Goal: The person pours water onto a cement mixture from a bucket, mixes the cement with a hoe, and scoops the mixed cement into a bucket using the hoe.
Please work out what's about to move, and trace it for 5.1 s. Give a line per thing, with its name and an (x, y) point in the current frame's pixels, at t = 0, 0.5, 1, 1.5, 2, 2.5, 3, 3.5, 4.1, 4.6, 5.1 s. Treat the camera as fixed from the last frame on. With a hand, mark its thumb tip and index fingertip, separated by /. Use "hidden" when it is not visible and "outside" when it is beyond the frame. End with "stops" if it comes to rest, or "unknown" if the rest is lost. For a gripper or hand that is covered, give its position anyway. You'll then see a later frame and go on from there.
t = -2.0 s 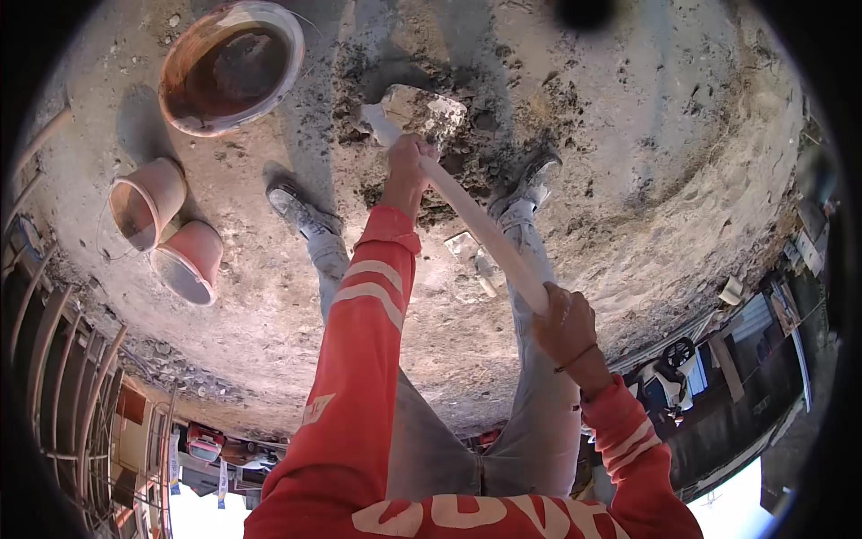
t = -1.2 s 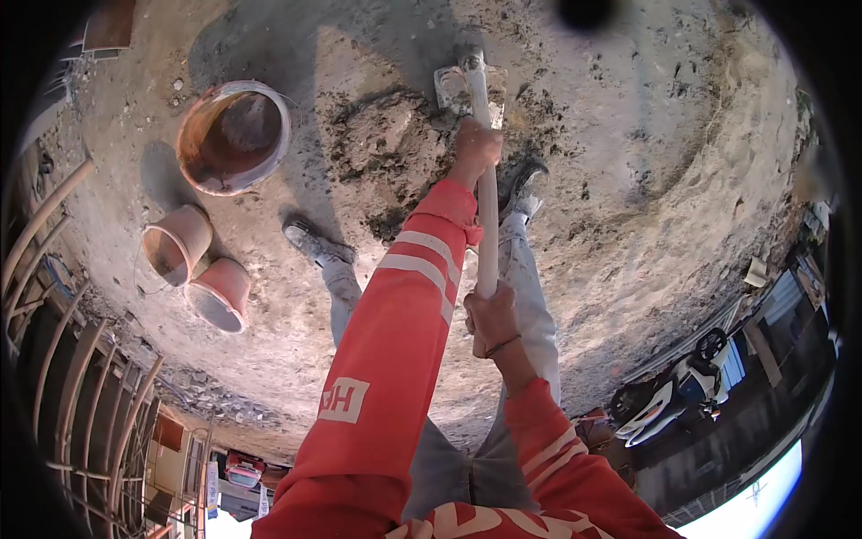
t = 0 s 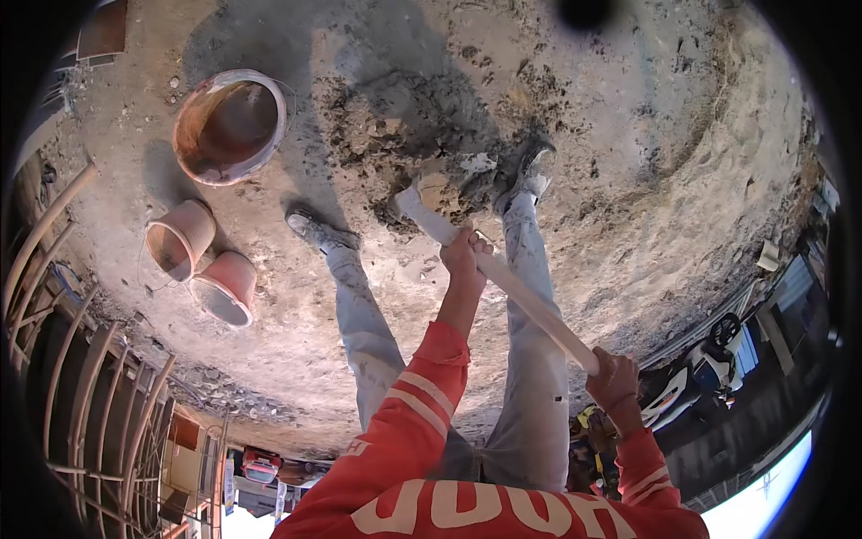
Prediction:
hoe with wooden handle: (485, 263) (437, 179) (359, 124) (415, 240) (492, 259) (422, 237) (433, 215) (455, 209) (471, 234) (469, 152) (357, 214)
left hand: (466, 219)/(463, 226) (425, 130)/(422, 133) (356, 77)/(352, 84) (396, 202)/(395, 206) (419, 264)/(432, 273) (407, 262)/(409, 257) (413, 228)/(417, 227) (443, 229)/(442, 223) (467, 250)/(470, 246) (449, 172)/(452, 172) (334, 225)/(338, 226)
right hand: (590, 365)/(590, 346) (497, 310)/(504, 289) (409, 247)/(420, 221) (509, 338)/(512, 306) (672, 175)/(678, 155) (434, 118)/(433, 112) (513, 19)/(509, 8) (451, 68)/(448, 60) (454, 79)/(451, 77) outside (422, 170)/(427, 127)

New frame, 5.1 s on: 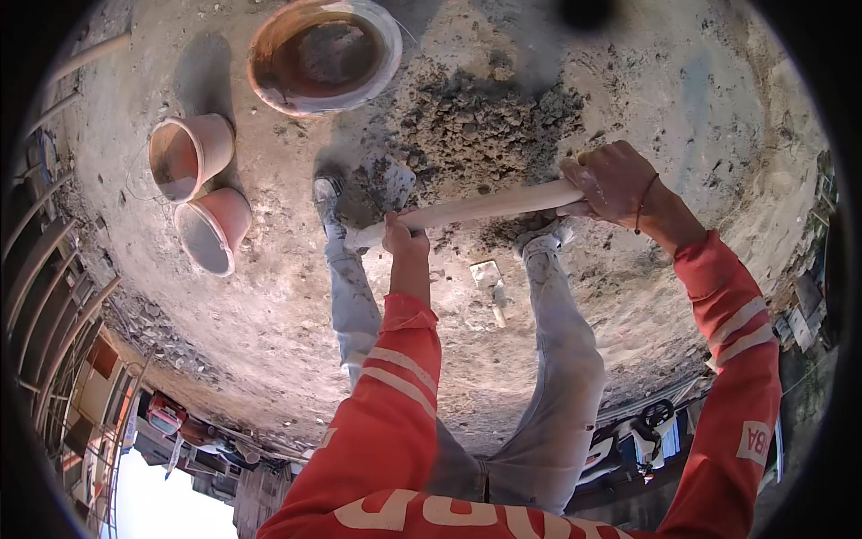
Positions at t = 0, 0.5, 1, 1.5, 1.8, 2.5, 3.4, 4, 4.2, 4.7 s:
hoe with wooden handle: (447, 212) (563, 194) (585, 231) (655, 107) (611, 134) (577, 221) (521, 53) (520, 179) (544, 210) (566, 292)
left hand: (390, 209)/(393, 210) (518, 161)/(506, 166) (569, 191)/(554, 184) (660, 85)/(652, 80) (591, 134)/(593, 127) (579, 173)/(574, 173) (523, 26)/(517, 26) (519, 160)/(511, 163) (532, 164)/(527, 167) (569, 246)/(563, 248)
right hand: (569, 209)/(582, 174) (665, 261)/(675, 249) (628, 350)/(637, 326) (625, 202)/(624, 205) (579, 231)/(582, 236) (610, 354)/(615, 335) (526, 214)/(548, 182) (558, 319)/(570, 297) (612, 364)/(618, 338) (609, 408)/(617, 385)

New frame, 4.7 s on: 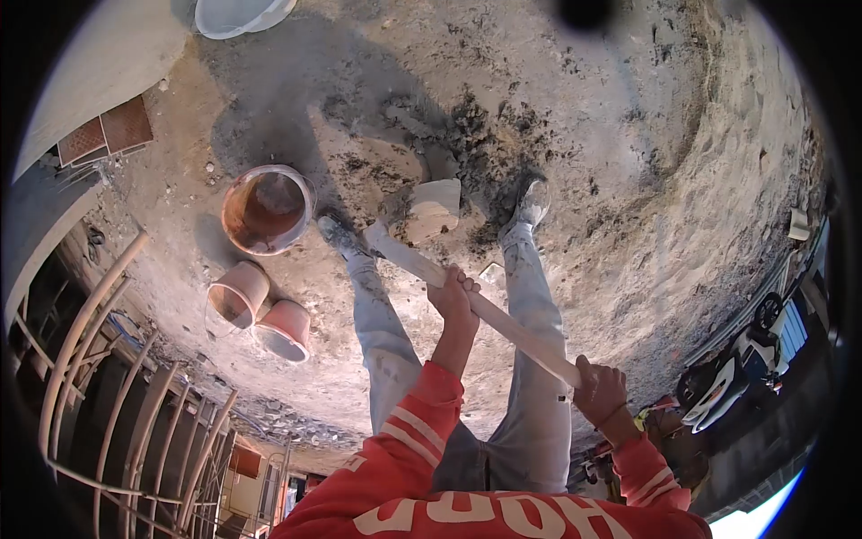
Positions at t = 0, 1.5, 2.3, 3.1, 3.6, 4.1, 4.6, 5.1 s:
hoe with wooden handle: (467, 296) (456, 239) (419, 220) (413, 130) (438, 241) (456, 291) (418, 238) (337, 145)
left hand: (457, 258)/(452, 262) (453, 209)/(449, 212) (420, 189)/(416, 193) (418, 109)/(414, 114) (451, 218)/(448, 218) (438, 268)/(438, 274) (420, 207)/(418, 209) (341, 113)/(335, 116)
right hand: (578, 377)/(578, 353) (523, 372)/(526, 350) (454, 331)/(461, 311) (436, 240)/(448, 221) (453, 342)/(466, 331) (583, 327)/(579, 318) (467, 346)/(474, 324) (385, 247)/(395, 222)

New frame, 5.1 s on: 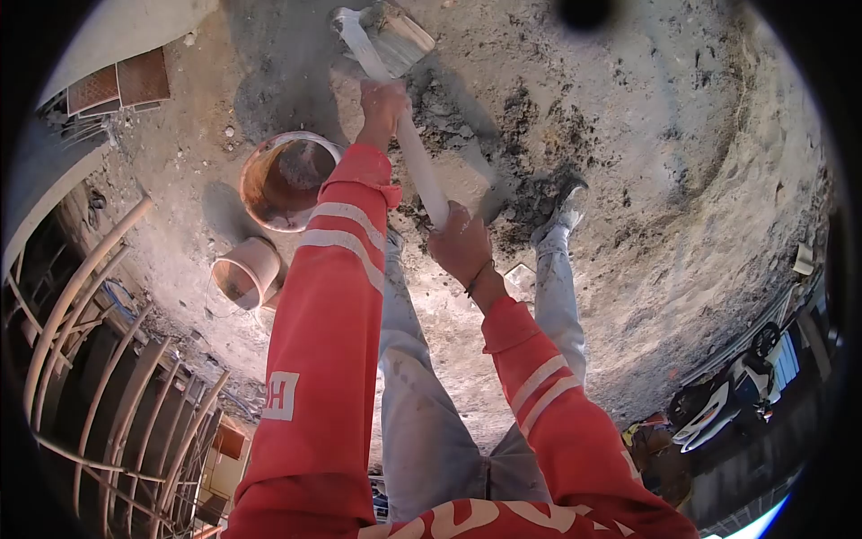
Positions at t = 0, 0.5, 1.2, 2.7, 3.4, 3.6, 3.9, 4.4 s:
hoe with wooden handle: (399, 115) (477, 247) (526, 304) (507, 296) (443, 213) (397, 180) (393, 188) (461, 284)
left hand: (403, 81)/(394, 84) (475, 214)/(472, 219) (518, 266)/(513, 271) (483, 261)/(482, 267) (442, 171)/(439, 176) (396, 138)/(389, 142) (392, 159)/(378, 157) (468, 252)/(467, 254)
right hand: (443, 234)/(456, 208) (519, 356)/(526, 337) (591, 394)/(592, 379) (603, 369)/(597, 353) (478, 341)/(482, 333) (446, 313)/(451, 298) (437, 304)/(448, 282) (476, 374)/(493, 353)

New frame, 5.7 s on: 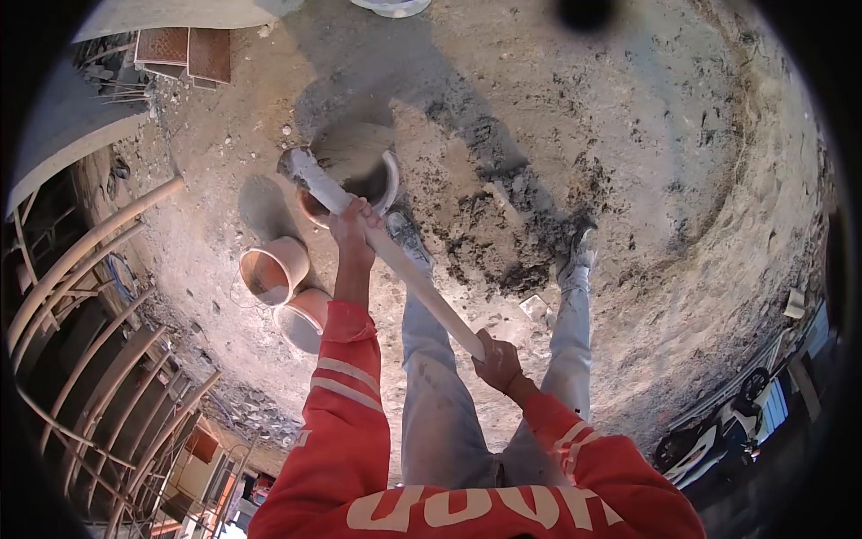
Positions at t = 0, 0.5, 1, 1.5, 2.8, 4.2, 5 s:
hoe with wooden handle: (377, 240) (464, 155) (539, 261) (514, 297) (483, 263) (478, 229) (454, 174)
left hand: (363, 196)/(358, 201) (451, 130)/(444, 132) (544, 250)/(527, 239) (524, 275)/(523, 281) (488, 232)/(483, 234) (492, 246)/(483, 239) (464, 165)/(464, 169)
right hand: (475, 349)/(479, 334) (507, 232)/(511, 214) (554, 352)/(559, 340) (511, 362)/(528, 354) (522, 394)/(529, 378) (478, 345)/(488, 337) (552, 337)/(561, 327)

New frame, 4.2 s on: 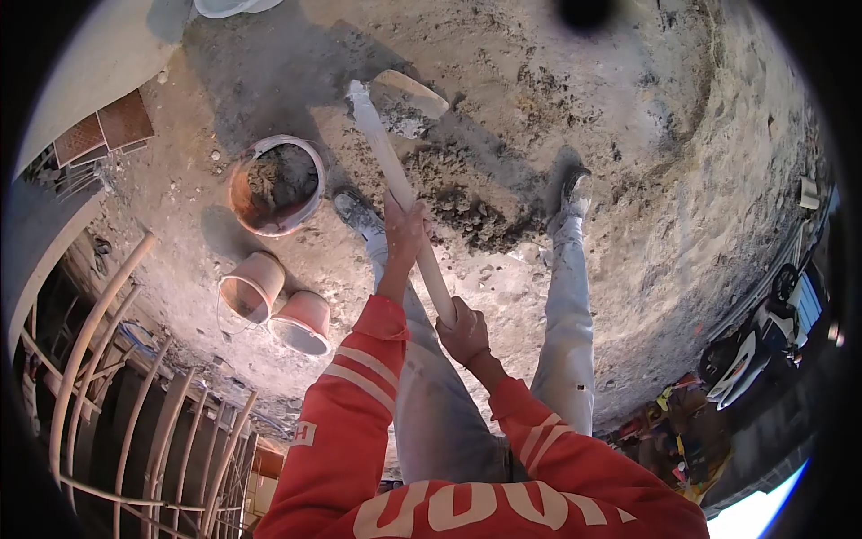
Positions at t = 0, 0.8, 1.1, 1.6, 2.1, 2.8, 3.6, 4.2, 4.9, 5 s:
hoe with wooden handle: (400, 191) (351, 141) (345, 150) (348, 158) (352, 159) (351, 139) (336, 161) (342, 169) (335, 176) (333, 174)
small metal trowel: (545, 256) (545, 256) (519, 246) (504, 243) (484, 213) (531, 255) (485, 254) (446, 204) (439, 249) (435, 237)
left hand: (424, 205)/(411, 200) (357, 128)/(366, 131) (361, 124)/(371, 128) (366, 128)/(371, 130) (369, 129)/(375, 131) (357, 123)/(370, 127) stops
right hand: (438, 321)/(450, 309) (553, 276)/(561, 262) (525, 282)/(529, 269) (497, 279)/(501, 276) (469, 247)/(474, 241) (511, 272)/(510, 277) (491, 294)/(494, 292) (441, 232)/(447, 230) (443, 292)/(448, 290) (437, 277)/(441, 275)

